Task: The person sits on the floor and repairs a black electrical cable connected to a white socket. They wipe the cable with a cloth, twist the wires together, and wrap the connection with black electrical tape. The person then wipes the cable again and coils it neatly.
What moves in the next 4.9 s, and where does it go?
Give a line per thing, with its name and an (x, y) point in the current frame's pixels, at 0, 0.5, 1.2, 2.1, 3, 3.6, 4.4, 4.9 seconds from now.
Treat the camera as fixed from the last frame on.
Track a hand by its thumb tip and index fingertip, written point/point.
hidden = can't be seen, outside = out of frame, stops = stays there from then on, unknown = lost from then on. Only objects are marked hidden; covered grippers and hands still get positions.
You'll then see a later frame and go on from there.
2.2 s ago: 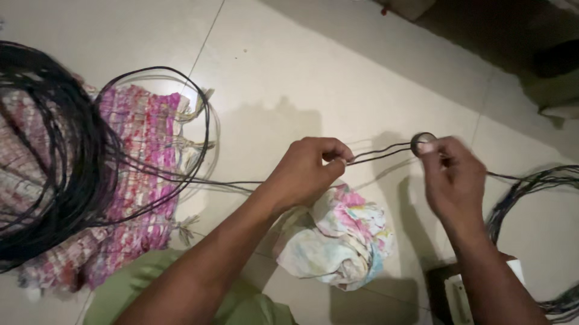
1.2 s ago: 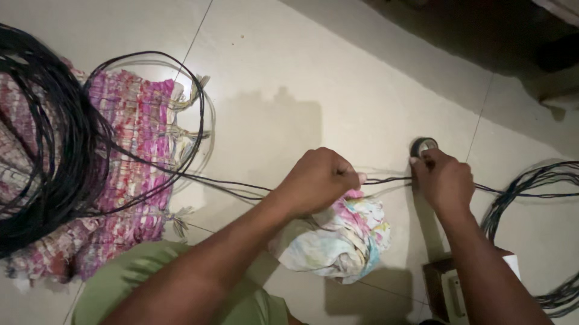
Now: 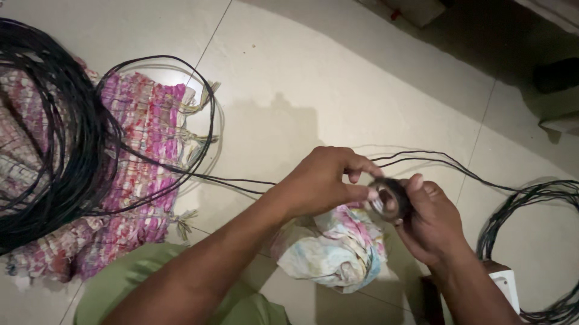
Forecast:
black electrical tape roll: (389, 199) (378, 181) (377, 175) (370, 183) stops
black electrical cable: (373, 163) (362, 167) (361, 159) (363, 168) stops
left hand: (369, 198)/(376, 173) (361, 182)/(368, 181) (361, 172)/(379, 150) (375, 206)/(372, 187) (366, 198)/(371, 183) (370, 193)/(369, 182) (366, 192)/(367, 180) (368, 194)/(369, 184)
right hand: (422, 174)/(388, 194) (381, 205)/(376, 188) (382, 202)/(377, 187) (388, 187)/(381, 173) (385, 184)/(384, 169) stops

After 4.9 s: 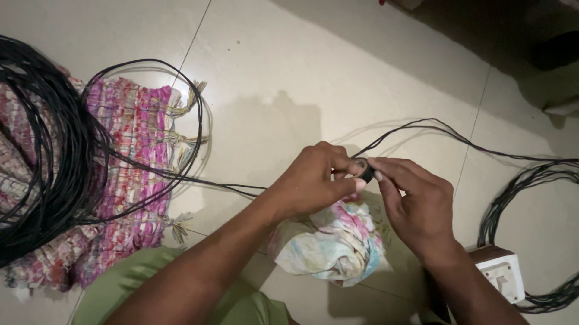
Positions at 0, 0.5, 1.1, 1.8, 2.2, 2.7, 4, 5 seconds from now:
black electrical tape roll: (362, 171) (364, 170) (362, 170) (367, 160) (374, 166) (366, 173) (364, 174) (363, 178)
left hand: (360, 186)/(361, 177) (361, 186)/(363, 176) (365, 189)/(366, 179) (358, 176)/(359, 165) (348, 171)/(357, 158) (342, 171)/(348, 163) (342, 167)/(359, 152) (353, 170)/(349, 167)
right hand: (379, 174)/(373, 156) (379, 169)/(373, 159) (378, 173)/(376, 160) (381, 176)/(383, 152) (365, 187)/(374, 144) (363, 191)/(366, 157) (369, 192)/(360, 186) (366, 192)/(365, 198)

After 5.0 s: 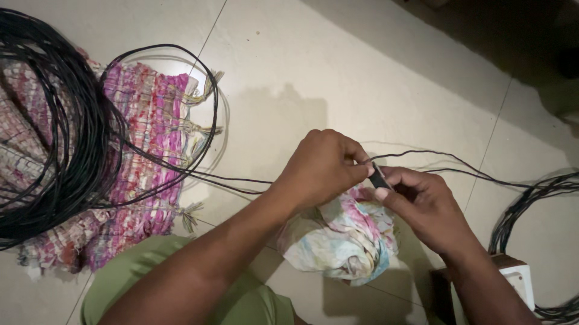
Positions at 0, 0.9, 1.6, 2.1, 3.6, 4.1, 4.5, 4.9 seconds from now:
black electrical tape roll: (377, 178) (380, 176) (381, 184) (383, 189) (379, 189) (392, 183) (397, 155) (404, 153)
black electrical cable: (367, 160) (368, 156) (365, 154) (365, 160) (368, 167) (371, 162) (377, 175) (388, 176)
left hand: (368, 169)/(364, 166) (371, 169)/(367, 164) (363, 164)/(360, 168) (347, 169)/(356, 168) (358, 172)/(360, 169) (362, 165)/(366, 162) (371, 179)/(372, 182) (379, 189)/(380, 178)
right hand: (379, 192)/(378, 198) (386, 188)/(385, 193) (396, 187)/(378, 189) (381, 180)/(378, 198) (377, 181)/(360, 193) (380, 210)/(372, 181) (386, 182)/(396, 141) (392, 177)/(402, 163)

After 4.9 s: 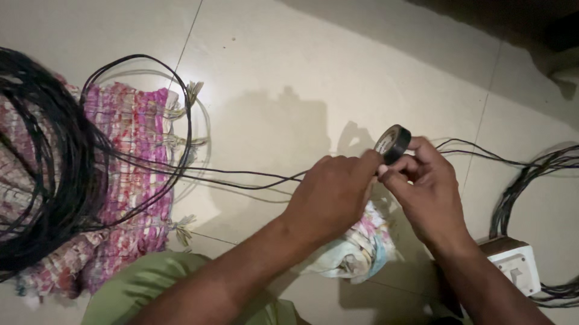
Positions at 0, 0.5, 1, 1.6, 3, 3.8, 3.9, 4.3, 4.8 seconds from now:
black electrical tape roll: (393, 144) (435, 159) (395, 168) (407, 151) (366, 158) (380, 188) (387, 187) (410, 156) (378, 171)
black electrical cable: (377, 170) (370, 157) (361, 145) (377, 169) (376, 154) (372, 153) (373, 154) (376, 161) (375, 171)
left hand: (369, 183)/(369, 173) (360, 157)/(361, 156) (353, 149)/(354, 148) (371, 170)/(374, 172) (362, 157)/(365, 155) (361, 152)/(370, 151) (363, 153)/(368, 149) (369, 167)/(368, 164) (372, 178)/(370, 175)
right hand: (382, 169)/(391, 155) (407, 160)/(418, 157) (381, 181)/(380, 171) (387, 170)/(402, 132) (409, 154)/(405, 150) (393, 181)/(391, 163) (406, 173)/(387, 158) (388, 180)/(386, 158) (391, 159)/(380, 149)

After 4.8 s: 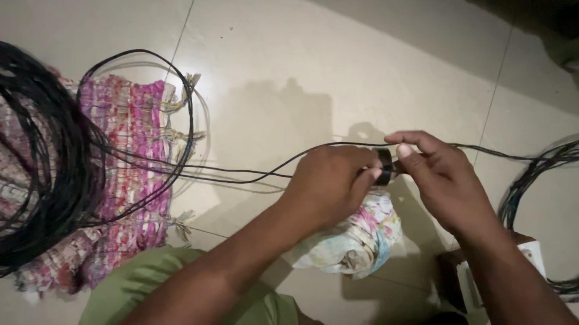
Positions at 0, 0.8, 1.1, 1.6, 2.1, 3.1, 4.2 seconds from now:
black electrical tape roll: (383, 167) (411, 138) (405, 141) (389, 149) (367, 147) (396, 189) (387, 198)
black electrical cable: (380, 167) (395, 176) (397, 169) (392, 170) (375, 145) (382, 161) (379, 160)
left hand: (376, 174)/(374, 171) (386, 184)/(378, 183) (383, 185)/(392, 169) (373, 182)/(382, 169) (370, 150)/(372, 152) (379, 163)/(384, 152) (376, 159)/(370, 161)
right hand: (397, 154)/(384, 144) (398, 162)/(431, 151) (400, 161)/(421, 131) (402, 154)/(401, 137) (398, 172)/(400, 154) (393, 164)/(382, 161) (380, 175)/(377, 186)

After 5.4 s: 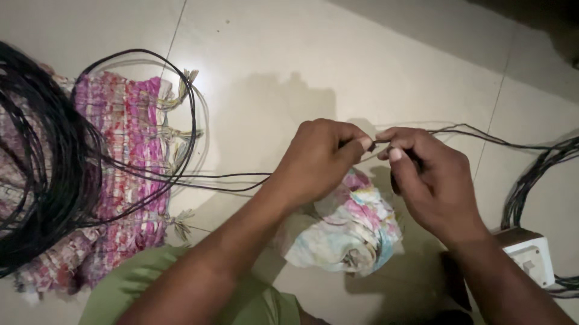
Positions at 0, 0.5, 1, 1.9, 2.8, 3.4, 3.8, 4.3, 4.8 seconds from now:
black electrical tape roll: (400, 179) (409, 179) (408, 178) (409, 175) (411, 177) (410, 179) (411, 176) (412, 174) (422, 169)
black electrical cable: (374, 144) (382, 151) (376, 145) (383, 145) (388, 147) (364, 165) (384, 148) (371, 151) (352, 122)
left hand: (364, 144)/(360, 152) (374, 162)/(376, 145) (369, 148)/(373, 155) (374, 153)/(379, 139) (368, 172)/(368, 151) (366, 155)/(376, 155) (380, 159)/(375, 151) (372, 129)/(363, 163) (380, 138)/(365, 122)
right hand: (395, 155)/(385, 150) (403, 149)/(393, 153) (399, 158)/(396, 156) (403, 154)/(397, 155) (401, 153)/(394, 155) (397, 164)/(396, 164) (404, 154)/(398, 155) (407, 149)/(401, 153) (421, 137)/(410, 140)

